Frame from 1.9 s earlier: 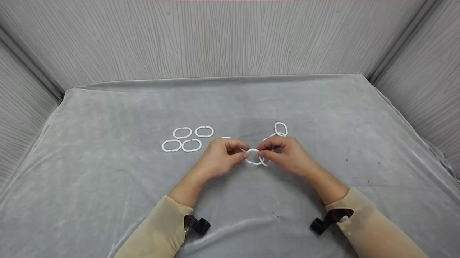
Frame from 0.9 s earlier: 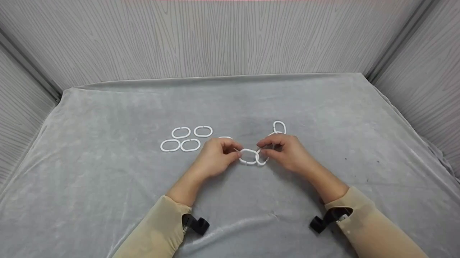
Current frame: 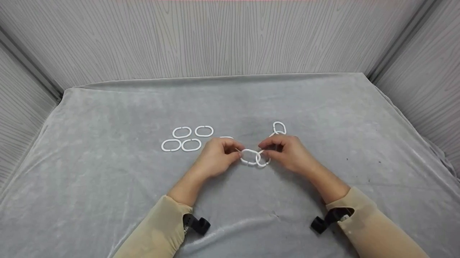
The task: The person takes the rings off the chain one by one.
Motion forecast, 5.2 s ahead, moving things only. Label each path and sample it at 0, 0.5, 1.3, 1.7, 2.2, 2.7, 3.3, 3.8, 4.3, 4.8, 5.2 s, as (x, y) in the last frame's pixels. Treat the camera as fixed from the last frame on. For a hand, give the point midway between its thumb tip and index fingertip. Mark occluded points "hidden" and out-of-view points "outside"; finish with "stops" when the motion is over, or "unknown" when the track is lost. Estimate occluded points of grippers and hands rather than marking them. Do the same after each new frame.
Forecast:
white plastic ring: (249, 157) (251, 153) (251, 147) (252, 148) (252, 150) (252, 150) (253, 151) (253, 152) (248, 139) (213, 124) (174, 122)
white plastic ring: (263, 158) (261, 156) (257, 151) stops
left hand: (240, 150) (240, 146) (240, 143) (242, 145) (242, 147) (242, 148) (243, 148) (243, 148) (236, 136) (201, 121) (164, 117)

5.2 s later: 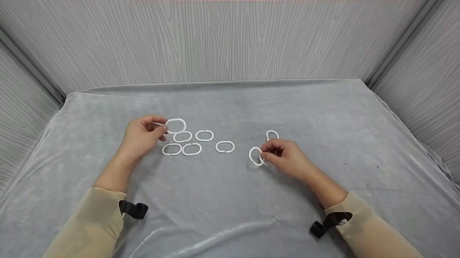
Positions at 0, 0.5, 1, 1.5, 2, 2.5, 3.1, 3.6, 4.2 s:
white plastic ring: (175, 126) (158, 130) (157, 134) (159, 136) stops
left hand: (165, 122) (148, 126) (148, 130) (149, 131) (147, 131) (169, 121) (235, 141) (248, 145) (249, 149)

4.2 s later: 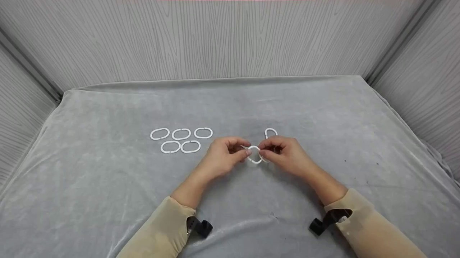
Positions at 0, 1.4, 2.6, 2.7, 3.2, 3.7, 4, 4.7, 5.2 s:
chain of white plastic rings: (271, 135) (270, 135) (268, 137) (268, 137) (267, 139) (265, 143) (265, 145) stops

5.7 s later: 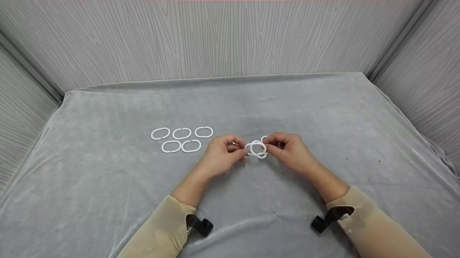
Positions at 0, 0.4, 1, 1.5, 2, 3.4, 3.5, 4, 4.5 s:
white plastic ring: (255, 149) (255, 149) (256, 149) (256, 150) (256, 150) (255, 148) (253, 146) (245, 136) (234, 129)
left hand: (244, 148) (245, 148) (245, 148) (245, 149) (245, 150) (244, 146) (242, 144) (234, 134) (224, 127)

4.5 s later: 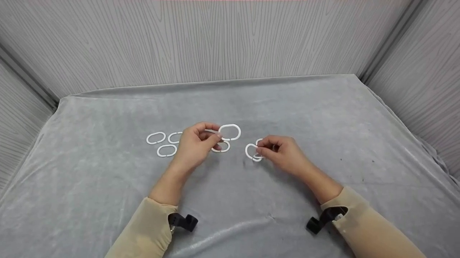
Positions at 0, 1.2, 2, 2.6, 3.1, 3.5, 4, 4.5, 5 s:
white plastic ring: (229, 132) (170, 135) (146, 144) (140, 150) (141, 152) stops
left hand: (219, 131) (160, 132) (136, 140) (130, 145) (132, 147) (133, 147) (133, 147) (133, 147) (135, 143)

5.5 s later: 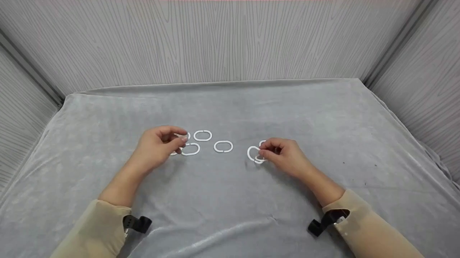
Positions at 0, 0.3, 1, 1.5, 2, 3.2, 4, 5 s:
white plastic ring: (255, 153) (255, 153) (255, 153) (255, 154) (253, 156) (244, 149) (243, 147) (243, 141)
left hand: (184, 135) (215, 137) (244, 140) (245, 145) (247, 149) (235, 143) (234, 141) (233, 137)

